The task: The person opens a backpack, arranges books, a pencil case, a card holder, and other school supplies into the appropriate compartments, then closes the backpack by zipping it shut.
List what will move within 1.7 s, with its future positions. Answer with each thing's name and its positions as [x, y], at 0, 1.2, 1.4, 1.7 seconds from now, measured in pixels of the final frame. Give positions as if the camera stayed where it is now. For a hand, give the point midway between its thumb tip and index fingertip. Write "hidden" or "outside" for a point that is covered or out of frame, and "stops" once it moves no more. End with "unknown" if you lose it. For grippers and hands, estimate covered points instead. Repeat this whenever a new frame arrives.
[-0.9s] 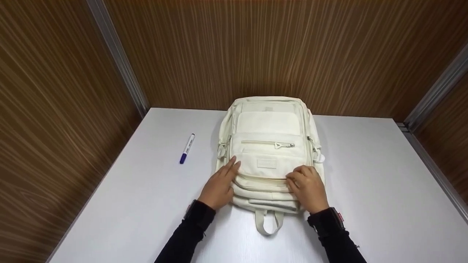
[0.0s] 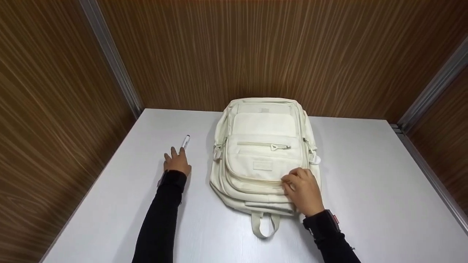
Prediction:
white marker with blue cap: [184, 146] [196, 157] [201, 162] hidden
left hand: [190, 155] [191, 161] [195, 164] unknown
right hand: [287, 181] [290, 173] [292, 167] unknown

